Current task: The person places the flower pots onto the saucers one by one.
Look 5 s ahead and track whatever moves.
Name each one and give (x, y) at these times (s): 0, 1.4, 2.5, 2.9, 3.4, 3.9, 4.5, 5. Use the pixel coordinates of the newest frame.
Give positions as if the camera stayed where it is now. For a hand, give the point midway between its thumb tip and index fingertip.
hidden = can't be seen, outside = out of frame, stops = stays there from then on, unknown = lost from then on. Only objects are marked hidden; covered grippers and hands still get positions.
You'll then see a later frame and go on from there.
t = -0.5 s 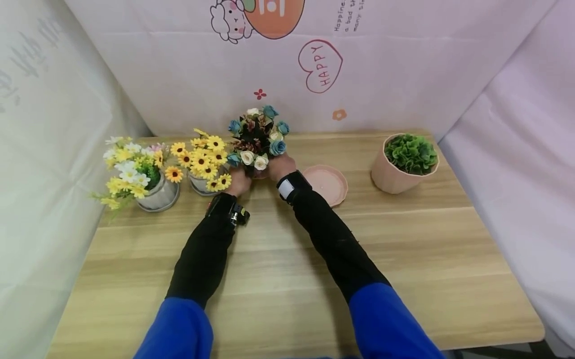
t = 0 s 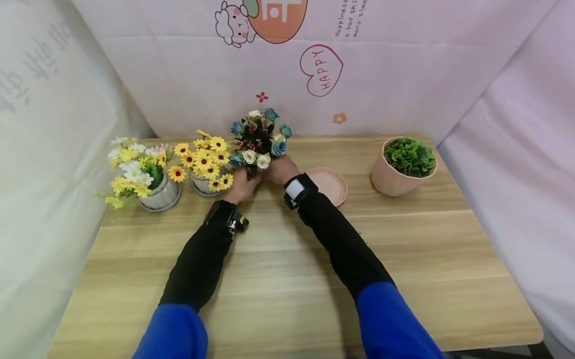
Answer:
pink saucer: (324, 187) (325, 188) (320, 194) (307, 204) (297, 213) stops
pink pot with green leafy plant: (404, 166) (404, 165) (406, 164) (405, 164) (396, 171) (376, 182) (359, 184) (317, 180)
left hand: (263, 171) (320, 187) (316, 193) (302, 203) (292, 212) (291, 213) unknown
right hand: (266, 162) (393, 175) (394, 173) (393, 174) (386, 183) (369, 198) (352, 200) (317, 207)

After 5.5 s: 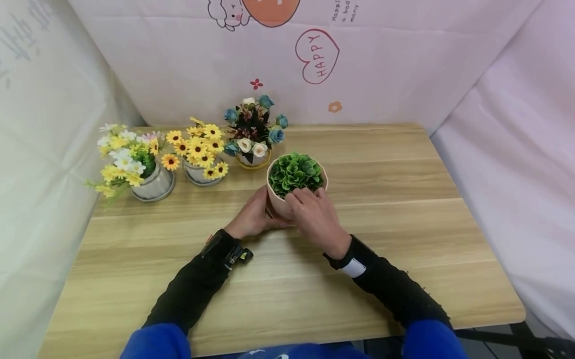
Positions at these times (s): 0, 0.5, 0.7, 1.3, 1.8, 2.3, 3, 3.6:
pink pot with green leafy plant: (296, 184) (295, 187) (295, 187) (296, 186) (298, 182) (307, 169) (312, 152) hidden
left hand: (289, 199) (291, 198) (289, 198) (287, 199) (289, 195) (298, 182) (305, 163) unknown
right hand: (301, 211) (299, 205) (319, 194) (303, 195) (305, 192) (314, 179) (321, 161) unknown

